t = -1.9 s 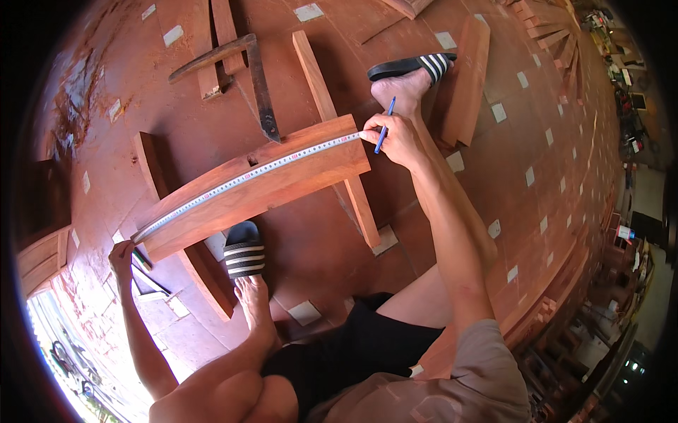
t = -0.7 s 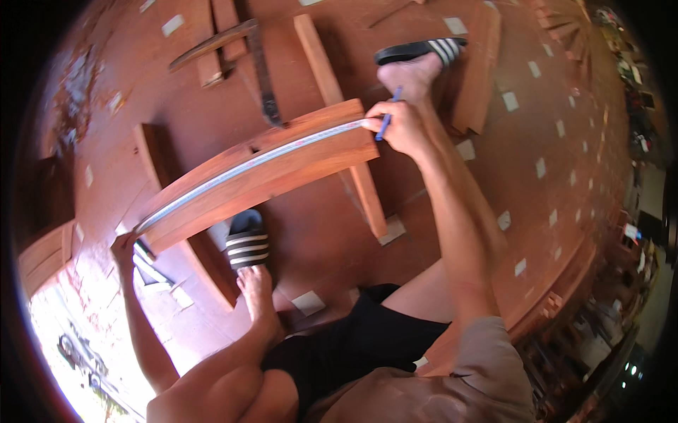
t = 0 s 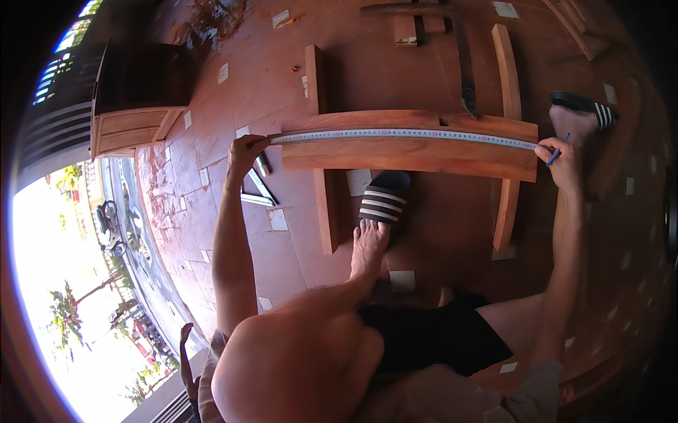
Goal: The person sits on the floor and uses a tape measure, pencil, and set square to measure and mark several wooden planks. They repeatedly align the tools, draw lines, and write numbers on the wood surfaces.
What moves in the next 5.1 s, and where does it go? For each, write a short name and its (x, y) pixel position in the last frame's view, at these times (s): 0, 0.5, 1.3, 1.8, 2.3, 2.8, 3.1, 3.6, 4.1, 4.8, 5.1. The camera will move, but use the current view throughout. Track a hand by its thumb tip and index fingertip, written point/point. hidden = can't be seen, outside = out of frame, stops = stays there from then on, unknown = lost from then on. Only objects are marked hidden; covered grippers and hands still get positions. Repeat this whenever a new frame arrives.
red tape measure: (397, 133) (410, 135) (408, 135) (410, 135) (395, 133) (366, 134) (355, 135) (357, 135) (353, 134) (347, 132) (346, 132)
blue pen: (557, 151) (551, 152) (549, 152) (548, 153) (557, 148) (563, 144) (388, 137) (332, 143) stops
left hand: (266, 142)/(263, 138) (255, 144)/(254, 146) (247, 145)/(247, 146) (253, 145)/(252, 146) (268, 142)/(267, 139) stops
right hand: (537, 147)/(540, 146) (531, 149)/(535, 147) (529, 147)/(533, 147) (528, 149)/(532, 147) (538, 148)/(544, 139) (547, 130)/(550, 121) (376, 125)/(370, 122) (313, 142)/(315, 139) (318, 144)/(316, 139) stops

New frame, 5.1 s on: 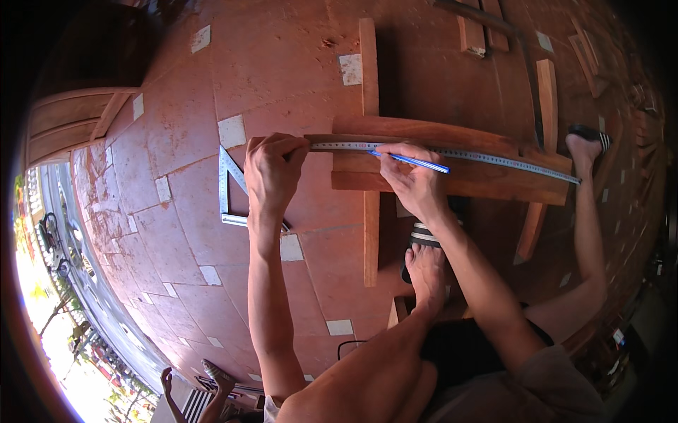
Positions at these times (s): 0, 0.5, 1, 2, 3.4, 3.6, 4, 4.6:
red tape measure: (445, 151) (435, 152) (434, 151) (404, 230) (275, 221) stops
blue pen: (411, 161) (395, 160) (394, 159) (600, 140) (470, 181) (502, 97) (455, 100) (450, 106)
dark L-shaped try square: (525, 47) (525, 47) (525, 47) (525, 47) (430, 41) (410, 78) (387, 110) (385, 116)
left hand: (304, 147)/(304, 139) (305, 147)/(304, 140) (305, 146)/(304, 139) (297, 220)/(298, 214) (423, 209)/(429, 218) (401, 225)/(405, 235) (385, 211)/(390, 218) (379, 186)/(388, 196)
right hand: (383, 160)/(378, 149) (366, 158)/(364, 148) (365, 155)/(364, 147) (592, 124)/(584, 108) (432, 173)/(446, 167) (468, 94)/(480, 60) (430, 110)/(430, 84) (426, 119)/(426, 93)

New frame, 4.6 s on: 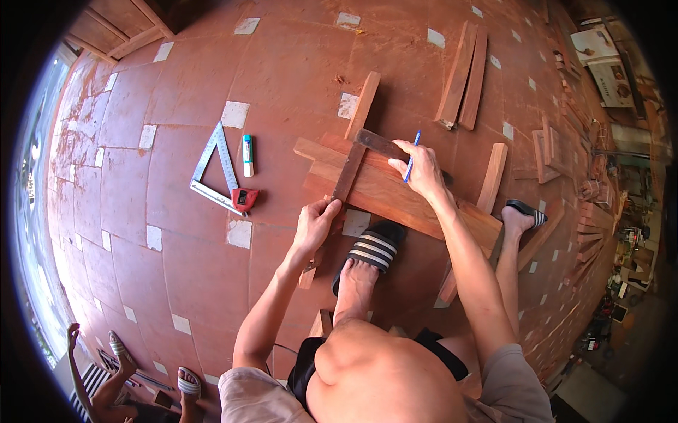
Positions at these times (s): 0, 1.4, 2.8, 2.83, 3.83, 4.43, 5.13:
blue pen: (412, 155) (372, 137) (347, 129) (348, 129) (407, 151) (402, 145) (317, 166)
dark L-shaped try square: (356, 153) (351, 172) (356, 167) (356, 167) (354, 151) (351, 150) (360, 136)
left hand: (338, 200)/(342, 212) (339, 195)/(344, 208) (340, 199)/(345, 211) (340, 200)/(345, 211) (332, 193)/(338, 207) (328, 190)/(334, 205) (327, 192)/(333, 207)
right hand: (391, 160)/(397, 141) (351, 141)/(352, 147) (344, 143)/(349, 136) (345, 143)/(350, 136) (390, 164)/(394, 141) (383, 154)/(385, 133) (314, 179)/(318, 173)

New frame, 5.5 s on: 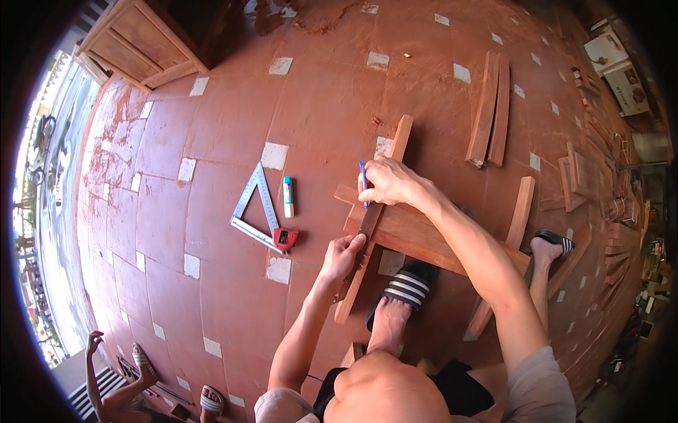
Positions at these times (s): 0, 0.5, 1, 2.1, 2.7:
red tape measure: (285, 239) (285, 239) (285, 239) (313, 235) (467, 239)
blue pen: (363, 182) (377, 152) (443, 198) (467, 212) (517, 262)
dark L-shaped try square: (372, 217) (378, 194) (375, 193) (479, 150) (479, 150)
left hand: (363, 235)/(368, 249) (361, 235)/(366, 247) (360, 235)/(365, 246) (319, 242)/(315, 227) (396, 210)/(395, 205)
right hand: (365, 193)/(370, 187) (375, 166)/(377, 164) (433, 209)/(437, 192) (459, 208)/(458, 199) (505, 260)/(507, 254)

